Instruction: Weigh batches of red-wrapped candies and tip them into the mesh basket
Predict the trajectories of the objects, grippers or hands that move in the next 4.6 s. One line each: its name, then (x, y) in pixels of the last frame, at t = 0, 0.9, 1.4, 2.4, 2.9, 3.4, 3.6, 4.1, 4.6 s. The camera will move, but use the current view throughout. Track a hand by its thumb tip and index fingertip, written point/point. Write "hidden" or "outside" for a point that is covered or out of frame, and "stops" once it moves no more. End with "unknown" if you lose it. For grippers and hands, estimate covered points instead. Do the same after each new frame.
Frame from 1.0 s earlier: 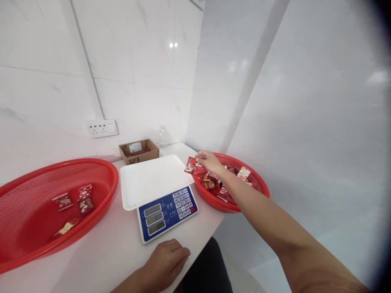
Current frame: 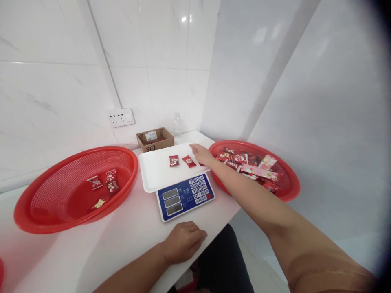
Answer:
few red and orange wrapped candies: hidden hidden hidden hidden hidden hidden (226, 166) (194, 160) (189, 165)
right hand: (192, 151)/(188, 146) (228, 179)/(222, 176) (219, 175)/(217, 175) (190, 160)/(186, 152) (231, 181)/(221, 177) (225, 180)/(222, 180) (227, 169)/(227, 170) (192, 159)/(193, 160) (186, 163)/(185, 154)

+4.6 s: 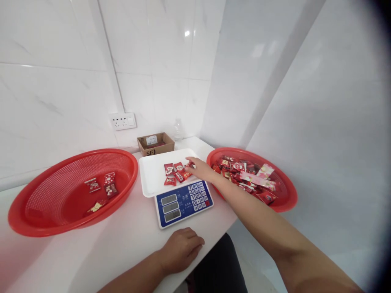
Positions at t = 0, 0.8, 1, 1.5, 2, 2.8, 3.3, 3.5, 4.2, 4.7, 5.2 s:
small red-wrapped candy: (170, 181) (170, 181) (170, 181) (170, 181) (192, 177) (186, 242) (176, 238) (174, 238) (191, 244) (242, 178) hidden
left hand: (200, 246)/(205, 247) (200, 247)/(205, 246) (201, 247)/(206, 247) (172, 181)/(173, 177) (174, 181)/(173, 177) (185, 257)/(181, 249) (186, 256)/(184, 252) (185, 255)/(183, 253) (187, 251)/(188, 246) (184, 258)/(185, 242) (142, 221)/(144, 211)
right hand: (186, 168)/(185, 159) (196, 221)/(197, 227) (197, 220)/(198, 227) (198, 220)/(200, 229) (199, 220)/(200, 229) (179, 245)/(191, 254) (179, 245)/(190, 256) (178, 248)/(189, 256) (177, 248)/(189, 253) (225, 188)/(225, 183) (204, 215)/(199, 211)

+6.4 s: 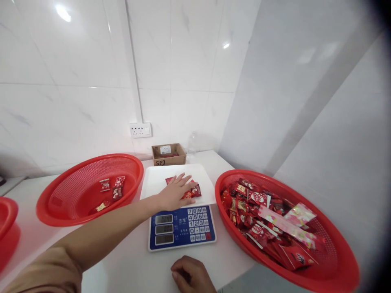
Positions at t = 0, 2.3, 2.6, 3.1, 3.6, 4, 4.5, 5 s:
left hand: (194, 203)/(196, 185) (186, 289)/(212, 229) outside/(208, 235) (180, 262)/(203, 234) outside outside outside (144, 282)/(163, 256)
right hand: (176, 275)/(170, 274) (172, 278)/(171, 283) (173, 278)/(174, 284) (174, 273)/(170, 282) (186, 241)/(176, 226) (162, 239)/(157, 237) (167, 251)/(159, 250) (182, 216)/(182, 215)

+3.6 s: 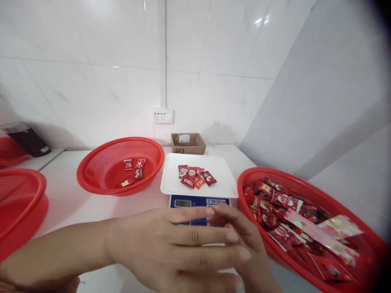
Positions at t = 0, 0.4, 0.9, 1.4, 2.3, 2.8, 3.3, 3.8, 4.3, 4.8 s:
large red mesh basket: (121, 166) (121, 166) (121, 166) (121, 166) (79, 247) outside (28, 193) stops
red mesh basket with white label: hidden hidden hidden hidden hidden (95, 159) (110, 162) stops
first handful of red-wrapped candies: (192, 172) (192, 172) (192, 172) (192, 172) (192, 172) (192, 172) (192, 172) (187, 169) (183, 167) (161, 165)
left hand: (205, 286)/(238, 285) outside/(223, 291) outside (183, 255)/(202, 236) (54, 201)/(43, 205) (47, 183)/(69, 182) (125, 177)/(127, 174) (197, 189)/(196, 166) (192, 169)/(193, 165) (149, 153)/(145, 146)
right hand: (221, 227)/(207, 211) (212, 221)/(205, 218) (220, 233)/(211, 230) (220, 202)/(219, 202) (177, 252)/(176, 258) unknown

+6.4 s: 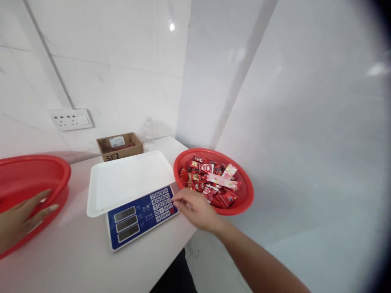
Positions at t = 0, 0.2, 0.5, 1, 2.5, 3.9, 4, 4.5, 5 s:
second handful of red-wrapped candies: hidden hidden hidden (196, 182) (165, 155) (140, 170) (140, 171) (138, 175) (143, 176)
right hand: (175, 203)/(170, 204) (193, 188)/(188, 181) (191, 196)/(186, 176) (198, 189)/(191, 183) (164, 152)/(163, 147) (150, 166)/(147, 157) (148, 167)/(144, 156) (140, 181)/(134, 164) (150, 173)/(146, 168)

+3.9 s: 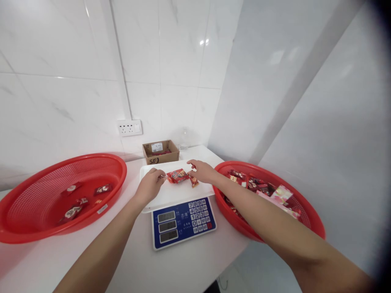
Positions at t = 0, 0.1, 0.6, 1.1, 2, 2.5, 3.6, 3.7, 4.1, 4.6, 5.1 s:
red and white wrapped candy: hidden hidden hidden hidden hidden hidden (234, 178) (235, 177) (203, 174) (197, 183) (195, 186)
left hand: (164, 177)/(166, 178) (163, 175)/(165, 176) (171, 190)/(174, 182) (176, 187)/(177, 182) (172, 189)/(179, 185) (174, 193)/(179, 185) (167, 200)/(166, 187) (167, 200)/(166, 187) (164, 201)/(164, 188) (164, 200)/(163, 187) (161, 198)/(160, 186)
right hand: (190, 172)/(187, 164) (188, 173)/(184, 163) (182, 186)/(176, 169) (189, 180)/(185, 174) (188, 197)/(184, 179) (185, 179)/(178, 171) (242, 182)/(231, 178) (237, 176)/(227, 172) (202, 175)/(197, 169) (197, 184)/(192, 180) (196, 180)/(197, 177)

